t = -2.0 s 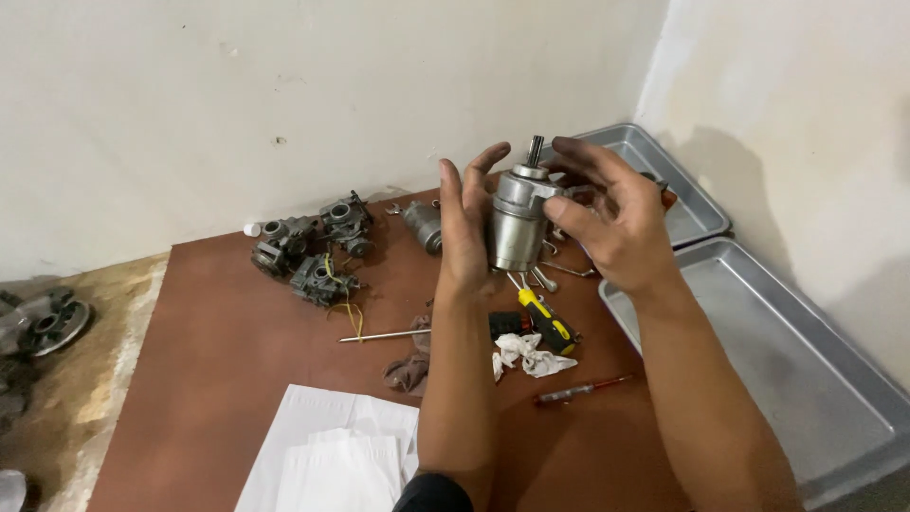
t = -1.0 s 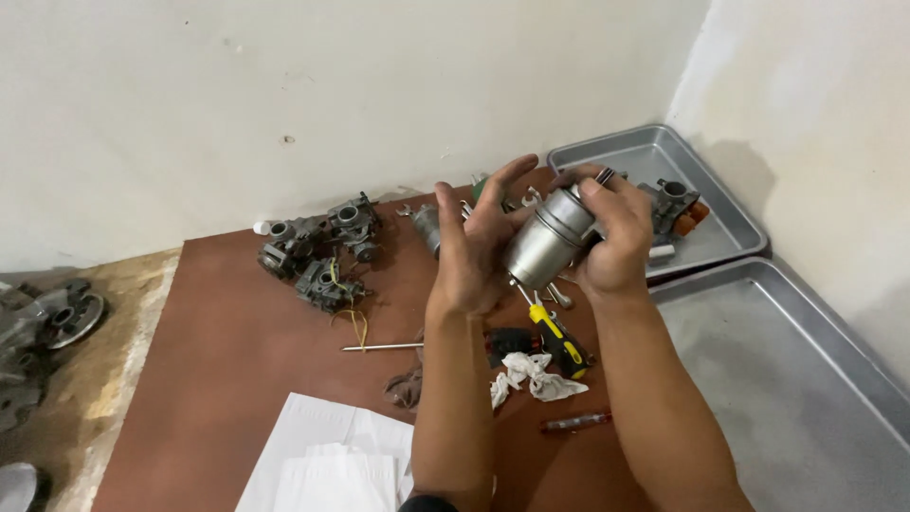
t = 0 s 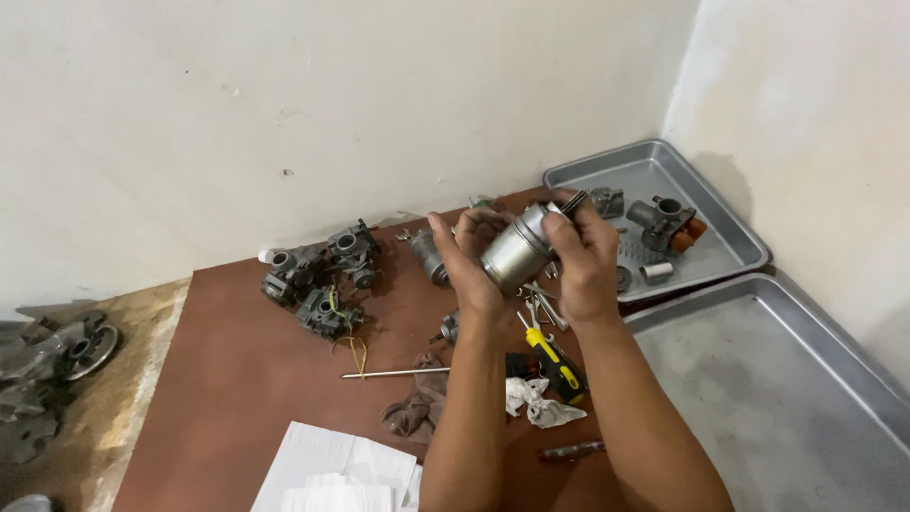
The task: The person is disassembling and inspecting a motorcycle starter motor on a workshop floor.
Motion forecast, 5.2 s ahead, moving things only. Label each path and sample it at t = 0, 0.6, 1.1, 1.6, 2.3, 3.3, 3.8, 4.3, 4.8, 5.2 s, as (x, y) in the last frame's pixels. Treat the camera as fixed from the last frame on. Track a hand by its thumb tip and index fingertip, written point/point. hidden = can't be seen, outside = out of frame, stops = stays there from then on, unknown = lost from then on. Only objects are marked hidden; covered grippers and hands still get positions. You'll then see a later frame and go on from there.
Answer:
silver starter motor body with armature shaft: (513, 257) (516, 260) (513, 259) (513, 259) (537, 259) (435, 239) (434, 236) (511, 277) (549, 297) (527, 344)
grey starter motor end cap: (543, 226) (550, 230) (547, 230) (547, 230) (544, 217) (404, 209) (401, 208) (521, 231) (560, 258) (547, 306)
left hand: (428, 220)/(494, 218) (455, 213)/(498, 231) (489, 216)/(498, 228) (488, 220)/(487, 230) (466, 206)/(531, 185) (368, 237)/(386, 203) (371, 239)/(376, 207) (445, 216)/(474, 182) (496, 229)/(547, 215) (526, 277)/(540, 268)
right hand: (554, 218)/(544, 200) (556, 213)/(546, 216) (552, 218)/(546, 208) (539, 230)/(546, 213) (550, 204)/(572, 169) (445, 275)/(466, 255) (455, 275)/(471, 255) (521, 235)/(518, 207) (561, 248)/(560, 244) (558, 300)/(547, 287)

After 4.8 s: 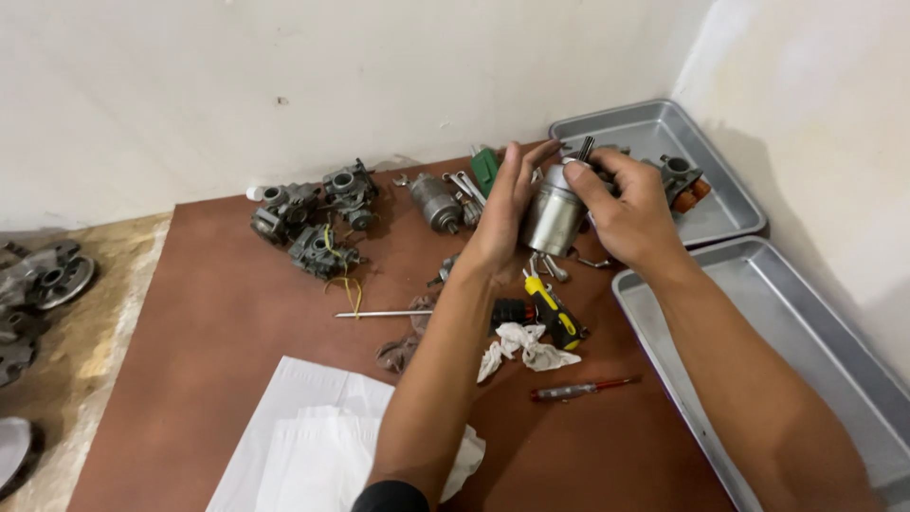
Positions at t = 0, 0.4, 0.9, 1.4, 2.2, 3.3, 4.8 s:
silver starter motor body with armature shaft: (552, 222) (524, 270) (471, 328) (471, 328) (476, 332) (463, 320) (430, 278)
grey starter motor end cap: (567, 182) (548, 234) (503, 309) (502, 318) (502, 336) (521, 319) (522, 306)
left hand: (507, 145)/(557, 139) (532, 198)/(543, 197) (488, 273)/(500, 277) (494, 277)/(505, 283) (482, 362)/(513, 289) (466, 352)/(502, 292) (442, 309)/(465, 236)
right hand: (570, 171)/(568, 169) (559, 227)/(548, 217) (502, 335)/(492, 290) (494, 346)/(488, 309) (494, 368)/(495, 316) (508, 350)/(509, 303) (513, 338)/(510, 284)

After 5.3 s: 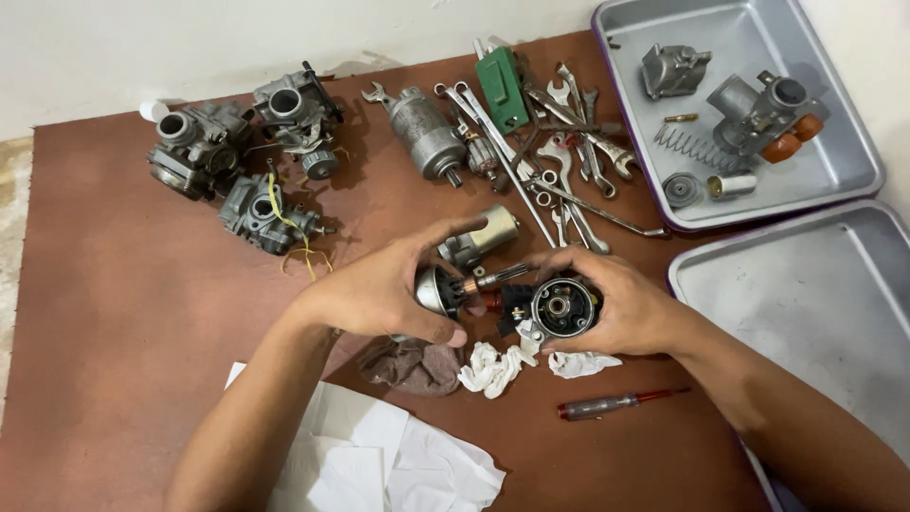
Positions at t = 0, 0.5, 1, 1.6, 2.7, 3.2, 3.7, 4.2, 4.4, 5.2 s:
silver starter motor body with armature shaft: (437, 290) (437, 290) (439, 293) (441, 302) (446, 316) (440, 326) (421, 316) (423, 316) (424, 316) (431, 318)
grey starter motor end cap: (563, 307) (557, 307) (558, 305) (555, 307) (562, 310) (549, 315) (545, 320) (545, 318) stops
left hand: (455, 344)/(486, 220) (457, 346)/(486, 220) (457, 351)/(488, 229) (455, 355)/(493, 235) (452, 377)/(501, 254) (442, 386)/(501, 243) (413, 370)/(493, 223) (417, 370)/(493, 222) (419, 368)/(494, 221) (422, 367)/(500, 230)
right hand: (549, 356)/(544, 278) (537, 341)/(543, 272) (539, 340)/(547, 272) (538, 345)/(545, 272) (535, 329)/(549, 281) (534, 340)/(536, 280) (535, 359)/(533, 285) (532, 354)/(531, 284) (529, 351)/(534, 287) (533, 337)/(538, 285)

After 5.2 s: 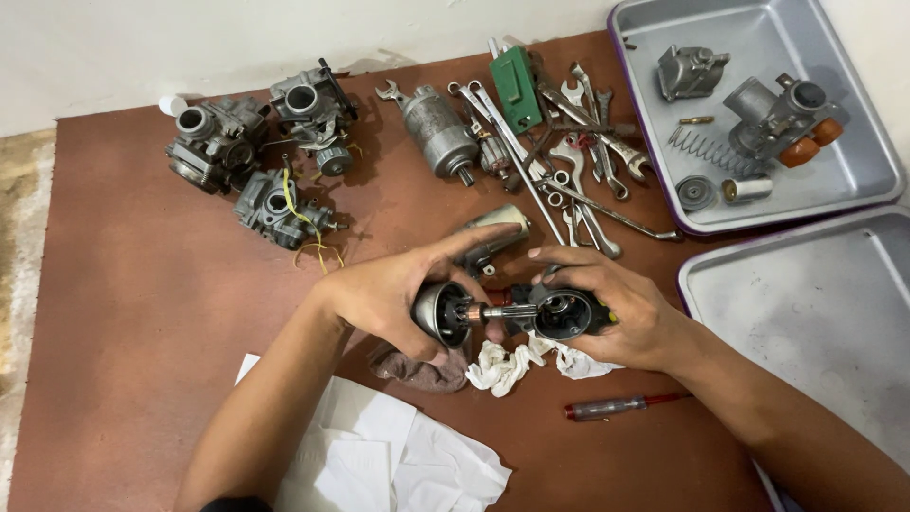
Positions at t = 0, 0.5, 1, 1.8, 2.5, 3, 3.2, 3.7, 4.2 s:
silver starter motor body with armature shaft: (442, 311) (444, 309) (444, 310) (454, 299) (464, 310) (471, 318) (472, 320) (472, 323) (447, 307)
grey starter motor end cap: (563, 313) (557, 313) (555, 311) (541, 306) (542, 302) (543, 309) (541, 311) (541, 309) (549, 308)
left hand: (432, 360)/(513, 226) (434, 355)/(514, 228) (435, 358)/(512, 228) (458, 343)/(498, 229) (471, 354)/(509, 245) (482, 365)/(502, 240) (484, 366)/(500, 240) (481, 365)/(499, 239) (456, 354)/(476, 211)

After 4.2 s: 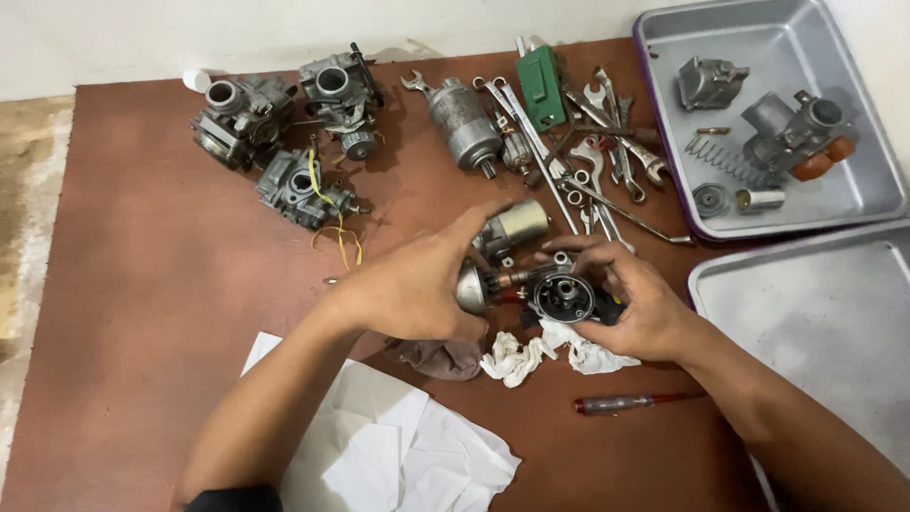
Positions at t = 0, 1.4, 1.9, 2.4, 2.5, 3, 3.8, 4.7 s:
silver starter motor body with armature shaft: (472, 287) (456, 251) (438, 208) (397, 215) (402, 233) (399, 223) (412, 289) (411, 275)
grey starter motor end cap: (564, 297) (505, 495) outside stops
left hand: (479, 333)/(505, 196) (489, 267)/(488, 139) (377, 162)/(432, 128) (344, 268)/(354, 169) (370, 277)/(372, 213) (344, 198)/(360, 174) (356, 311)/(376, 282) (346, 293)/(367, 264)
right hand: (567, 322)/(576, 270) (531, 384)/(542, 331) (431, 291)/(457, 265) (448, 252)/(438, 238) (451, 256)/(435, 238) (438, 261)/(428, 246) (499, 245)/(438, 248) (444, 290)/(431, 256)

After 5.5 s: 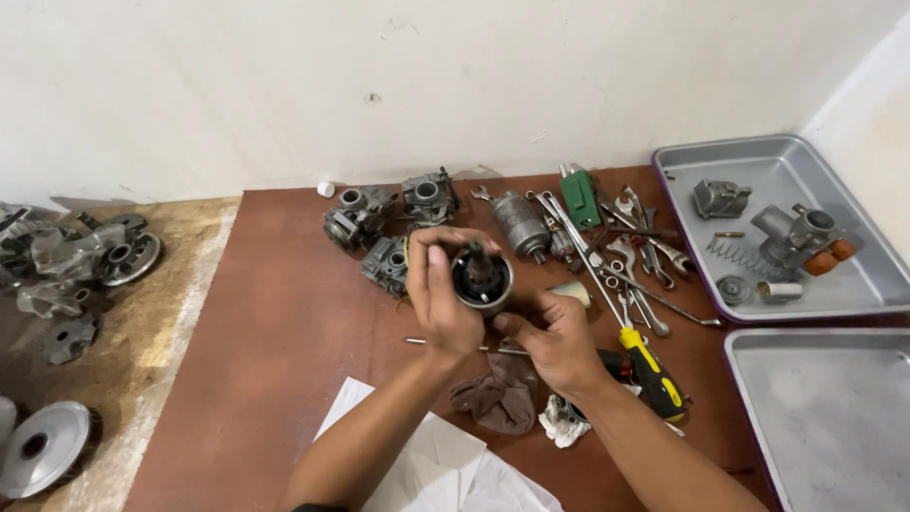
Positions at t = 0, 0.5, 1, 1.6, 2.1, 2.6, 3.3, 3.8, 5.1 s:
silver starter motor body with armature shaft: (481, 279) (468, 272) (468, 266) (475, 273) (497, 290) (510, 301) (536, 309) (527, 315) (531, 340)
long steel through bolt: hidden (496, 319) (529, 297) (563, 288) (577, 282) (595, 268) hidden hidden (597, 313)
left hand: (434, 247)/(458, 244) (431, 235)/(458, 230) (433, 233)/(470, 232) (440, 222)/(481, 226) (466, 243)/(508, 245) (481, 265)/(520, 258) (517, 290)/(531, 283) (517, 314)/(520, 267) (523, 340)/(525, 298)
right hand: (497, 321)/(493, 306) (496, 333)/(507, 331) (541, 320)/(557, 318) (577, 306)/(590, 305) (613, 290)/(616, 286) (620, 285)/(611, 268) (587, 307)/(572, 288) (583, 337)/(567, 308) (557, 332)/(570, 318)

